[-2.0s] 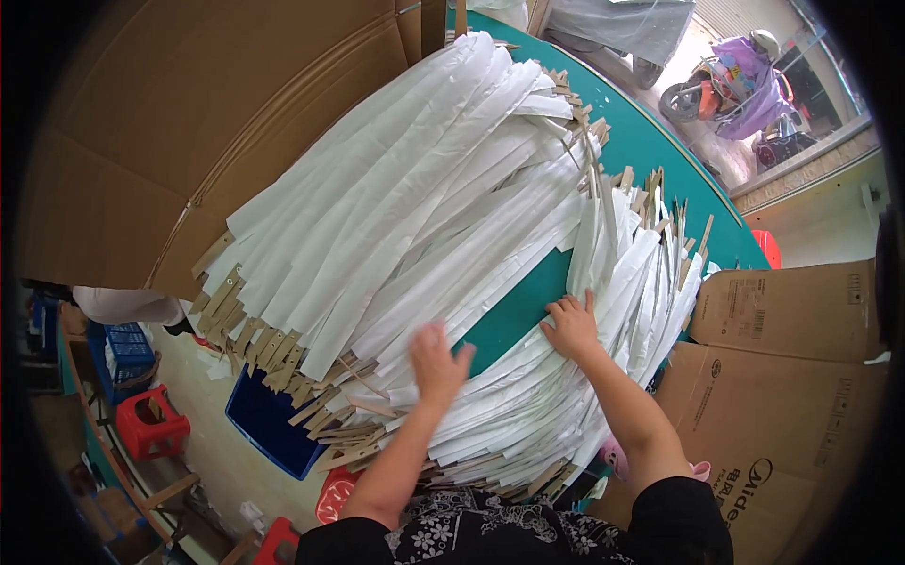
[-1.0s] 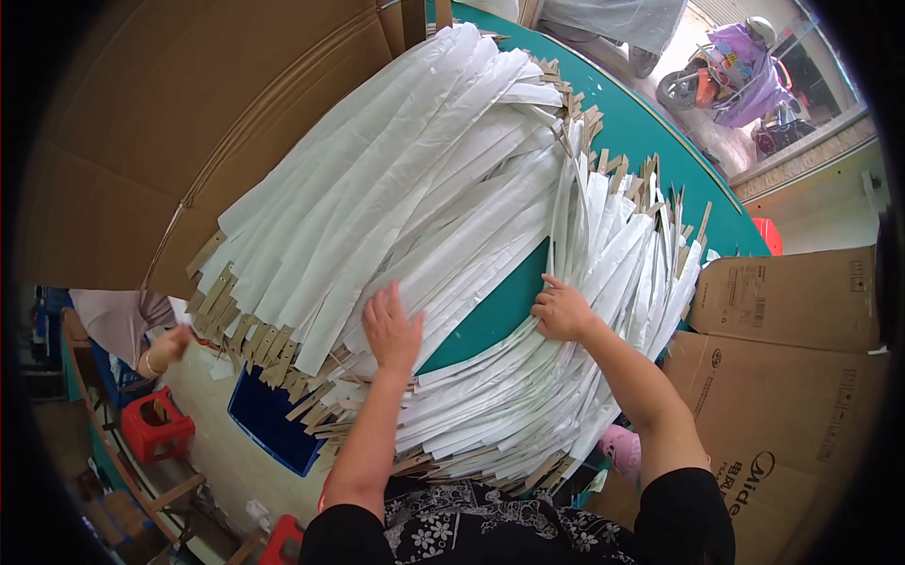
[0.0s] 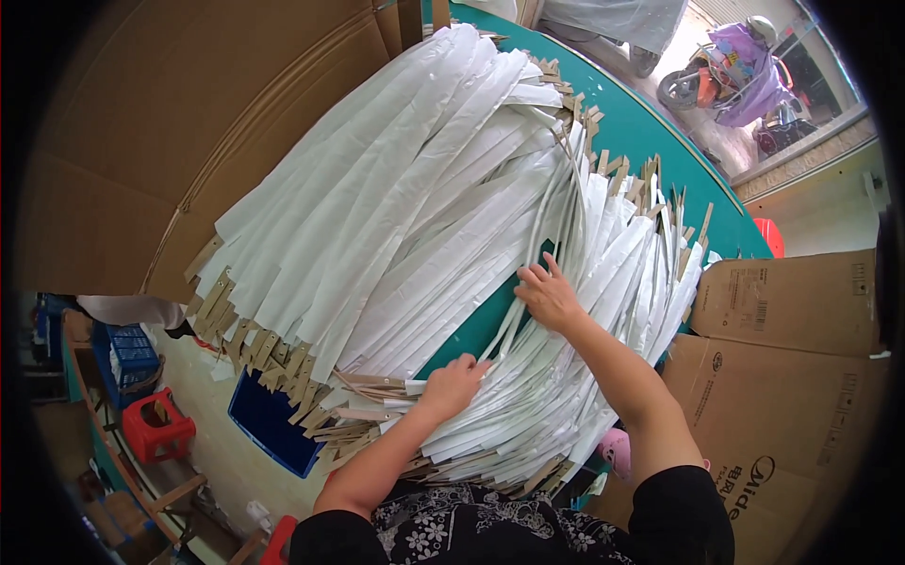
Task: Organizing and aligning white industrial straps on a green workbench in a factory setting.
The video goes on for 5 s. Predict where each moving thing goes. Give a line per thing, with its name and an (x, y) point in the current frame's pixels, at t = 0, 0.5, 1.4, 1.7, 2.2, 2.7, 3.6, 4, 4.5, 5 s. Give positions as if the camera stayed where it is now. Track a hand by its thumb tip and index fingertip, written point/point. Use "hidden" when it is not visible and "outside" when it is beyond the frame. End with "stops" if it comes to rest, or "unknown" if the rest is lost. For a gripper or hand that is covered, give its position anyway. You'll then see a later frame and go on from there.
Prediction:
white strap with tan ends: (518, 308) (545, 315) hidden hidden hidden hidden hidden hidden hidden hidden
white straps with tan ends: hidden (480, 284) (493, 293) (501, 295) (518, 298) (530, 317) hidden hidden hidden hidden
white strap with tan ends: hidden hidden hidden hidden hidden (479, 286) (495, 297) (514, 300) hidden hidden
white strap with tan ends: hidden hidden hidden hidden hidden hidden hidden (477, 286) (500, 295) (521, 297)
left hand: (478, 384)/(476, 359) (416, 332)/(413, 327) (444, 350)/(447, 346) (452, 364)/(459, 354) (454, 367)/(462, 360) (414, 329)/(400, 318) (464, 371)/(454, 369) (439, 338)/(426, 327) (462, 362)/(456, 352) (444, 318)/(440, 310)
right hand: (530, 303)/(521, 296) (537, 322)/(528, 317) (531, 308)/(515, 277) (526, 314)/(504, 285) (518, 311)/(516, 306) (513, 320)/(497, 297) (514, 311)/(508, 304) (515, 317)/(516, 314) (517, 313)/(501, 303) (513, 318)/(513, 315)

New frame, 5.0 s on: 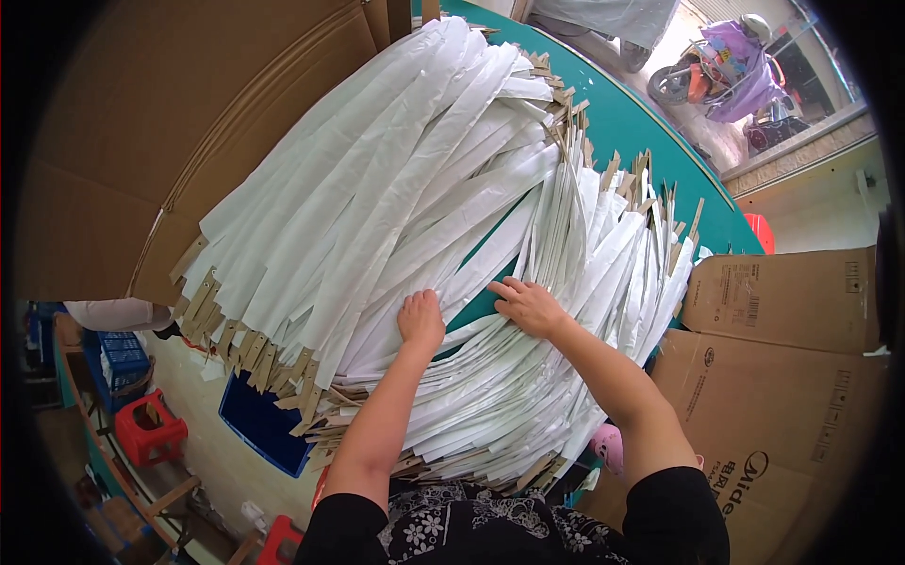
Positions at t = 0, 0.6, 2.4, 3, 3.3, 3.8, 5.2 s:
white strap with tan ends: (478, 273) (483, 272) (505, 275) (518, 279) (515, 279) (521, 280) hidden
white strap with tan ends: hidden hidden hidden hidden hidden (435, 223) (519, 278)
left hand: (437, 314)/(432, 306) (455, 317)/(445, 313) (475, 347)/(475, 337) (443, 295)/(437, 294) (451, 301)/(442, 280) (391, 278)/(386, 265) (470, 347)/(477, 318)
right hand: (506, 314)/(506, 311) (505, 314)/(502, 312) (510, 321)/(492, 306) (512, 321)/(488, 288) (513, 324)/(503, 306) (513, 323)/(503, 304) (491, 285)/(514, 284)

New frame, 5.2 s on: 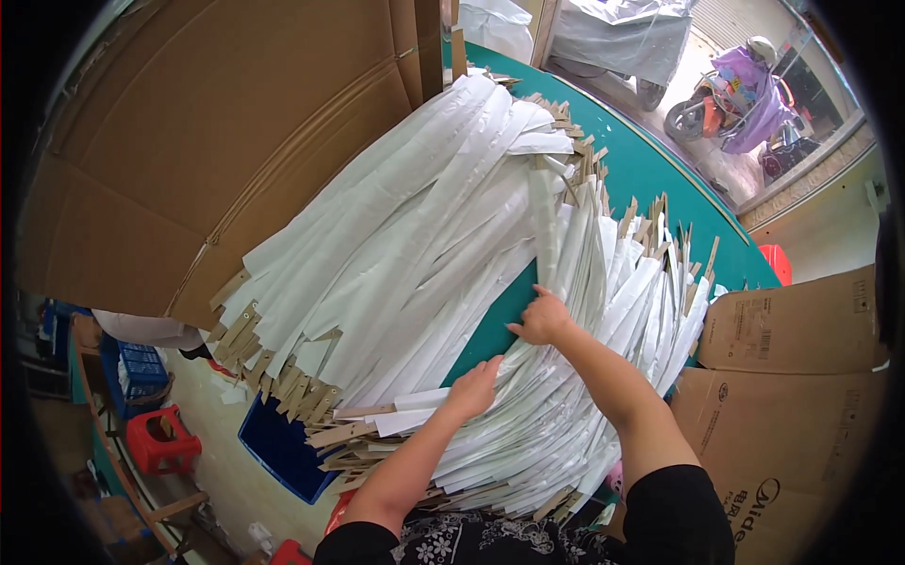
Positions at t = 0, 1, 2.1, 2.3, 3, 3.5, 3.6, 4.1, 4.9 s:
white strap with tan ends: (537, 322) (553, 334) (543, 332) (544, 332) (544, 335) (546, 334) (546, 333) hidden hidden
bunch of wide white straps: hidden (403, 265) (404, 268) (417, 278) (432, 287) (470, 310) (493, 328) (528, 325) (546, 331)
left hand: (490, 387)/(497, 360) (437, 323)/(435, 316) (407, 295)/(385, 269) (408, 303)/(397, 287) (416, 315)/(415, 298) (451, 332)/(450, 324) (472, 350)/(472, 345) (487, 390)/(475, 379) (432, 342)/(427, 341)
right hand: (511, 329)/(533, 328) (527, 335)/(529, 316) (533, 342)/(528, 338) (534, 340)/(529, 338) (533, 339)/(529, 337) (533, 339)/(530, 335) (532, 341)/(529, 336) (517, 322)/(527, 321) (525, 334)/(534, 338)

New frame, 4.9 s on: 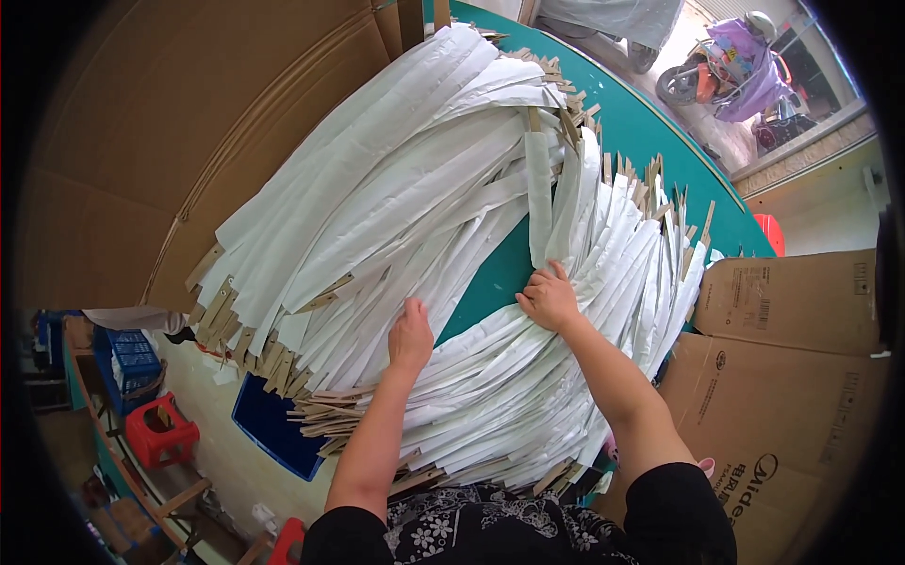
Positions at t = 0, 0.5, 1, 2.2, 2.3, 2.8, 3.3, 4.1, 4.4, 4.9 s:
white strap with tan ends: (438, 290) (468, 321) (538, 287) hidden hidden hidden hidden hidden hidden hidden
white strap with tan ends: hidden hidden (449, 281) (444, 290) (473, 304) (514, 296) hidden hidden hidden hidden
white strap with tan ends: hidden hidden hidden hidden hidden hidden hidden (453, 287) (458, 289) (501, 290)
left hand: (421, 307)/(415, 306) (472, 336)/(472, 328) (425, 323)/(410, 301) (436, 326)/(423, 309) (464, 346)/(454, 333) (426, 328)/(416, 311) (424, 316)/(414, 306) (434, 327)/(422, 315) (433, 327)/(428, 320) (429, 330)/(414, 316)
right hand: (519, 297)/(528, 301) (515, 298)/(503, 267) (520, 305)/(526, 304) (513, 297)/(507, 277) (512, 302)/(498, 279) (511, 313)/(496, 306) (514, 314)/(487, 290) (512, 316)/(492, 301) (497, 309)/(482, 274) (496, 304)/(486, 300)

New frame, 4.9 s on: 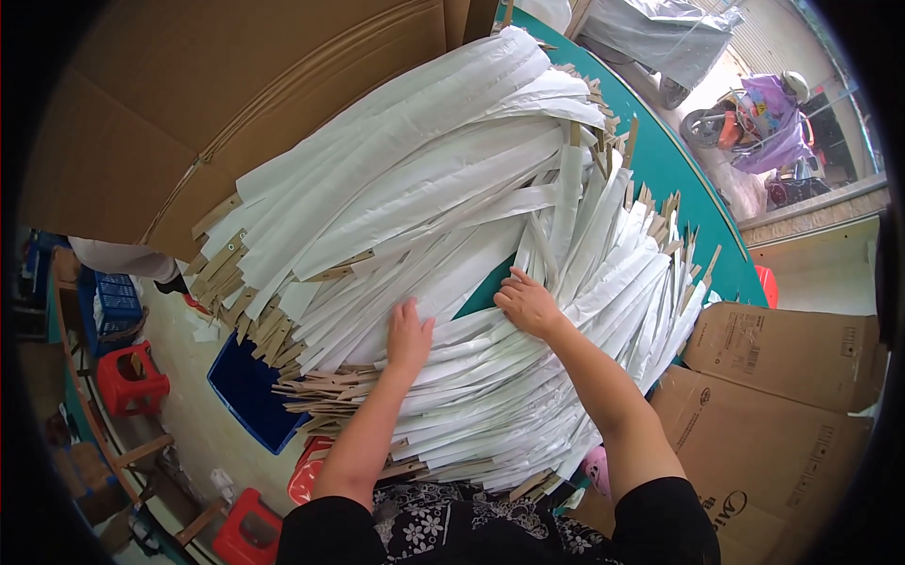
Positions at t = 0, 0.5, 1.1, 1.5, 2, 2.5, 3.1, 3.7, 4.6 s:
white strap with tan ends: (460, 282) (481, 303) (503, 299) hidden hidden hidden hidden hidden hidden
white strap with tan ends: hidden hidden (441, 289) (491, 318) (519, 315) hidden hidden hidden hidden
white strap with tan ends: hidden hidden hidden hidden (449, 280) (464, 291) (509, 309) hidden hidden
white strap with tan ends: hidden hidden hidden hidden hidden hidden (451, 282) (460, 273) (516, 302)
left hand: (434, 321)/(422, 305) (446, 340)/(440, 335) (428, 319)/(425, 320) (464, 357)/(446, 332) (424, 316)/(413, 294) (430, 325)/(430, 320) (451, 342)/(445, 323) (449, 299)/(438, 285) (432, 296)/(427, 290)
right hand: (505, 306)/(496, 301) (492, 301)/(476, 288) (503, 315)/(494, 310) (502, 322)/(498, 318) (512, 321)/(496, 317) (512, 315)/(479, 290) (504, 315)/(492, 308) (504, 316)/(499, 311) (501, 327)/(488, 300)

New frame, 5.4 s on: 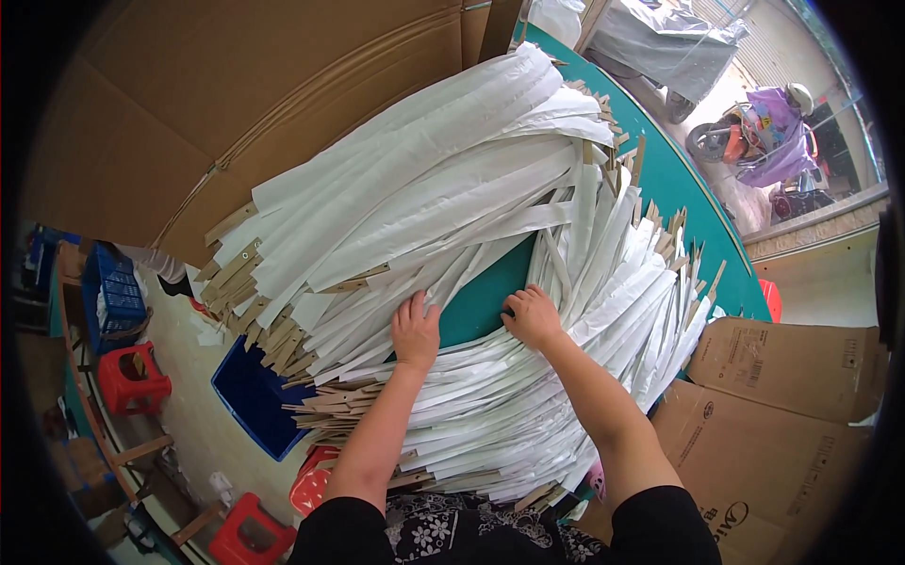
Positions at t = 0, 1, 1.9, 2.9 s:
white strap with tan ends: (445, 287) (439, 302) (507, 334) (527, 334)
left hand: (436, 315)/(432, 309) (427, 337)/(416, 321) (462, 372)/(464, 365) (440, 304)/(444, 295)
right hand: (506, 316)/(507, 304) (517, 324)/(525, 325) (527, 307)/(538, 308) (535, 313)/(544, 320)

